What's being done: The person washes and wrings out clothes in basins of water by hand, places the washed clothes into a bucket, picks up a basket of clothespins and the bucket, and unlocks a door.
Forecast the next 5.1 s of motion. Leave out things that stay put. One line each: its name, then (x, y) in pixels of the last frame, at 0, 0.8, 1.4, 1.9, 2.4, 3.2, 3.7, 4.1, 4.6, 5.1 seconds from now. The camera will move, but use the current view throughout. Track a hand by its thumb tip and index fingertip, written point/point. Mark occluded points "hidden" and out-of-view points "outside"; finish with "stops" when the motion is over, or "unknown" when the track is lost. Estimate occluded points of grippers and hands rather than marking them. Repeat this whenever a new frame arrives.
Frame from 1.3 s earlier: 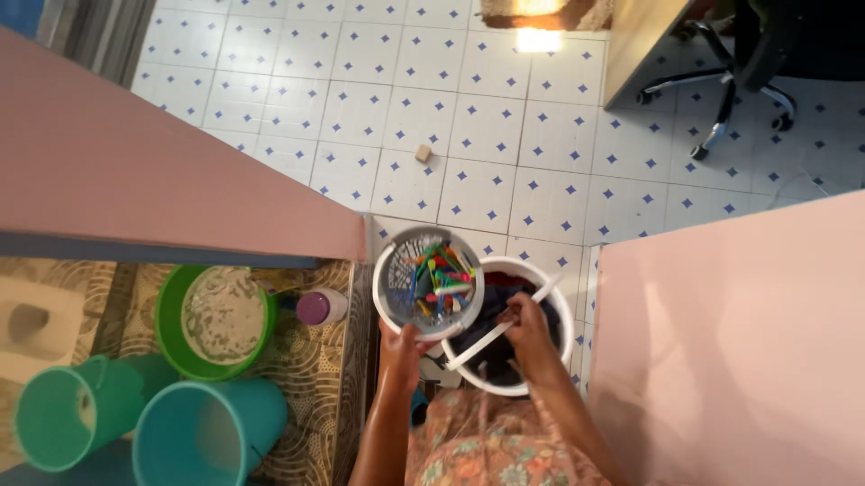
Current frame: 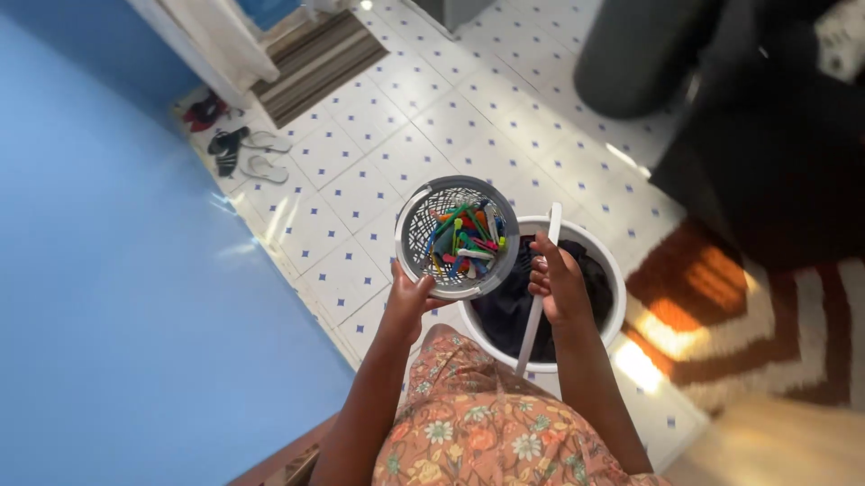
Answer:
grey basket of colorful clothespins: (457, 238) (330, 8) outside outside outside outside outside outside outside outside
white bucket of washed clothes: (543, 293) outside outside outside outside outside stops
left hand: (433, 276)/(416, 253) (322, 28)/(309, 30) outside outside outside outside outside outside outside outside
right hand: (543, 239)/(535, 247) outside outside outside outside outside outside outside outside outside

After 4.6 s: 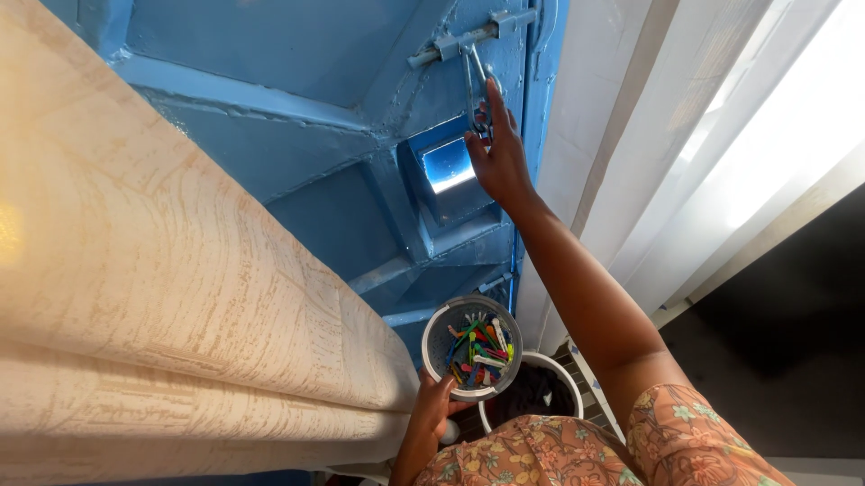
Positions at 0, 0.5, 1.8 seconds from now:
right hand: (468, 134)/(492, 82) (431, 193)/(434, 184) (426, 173)/(435, 189)

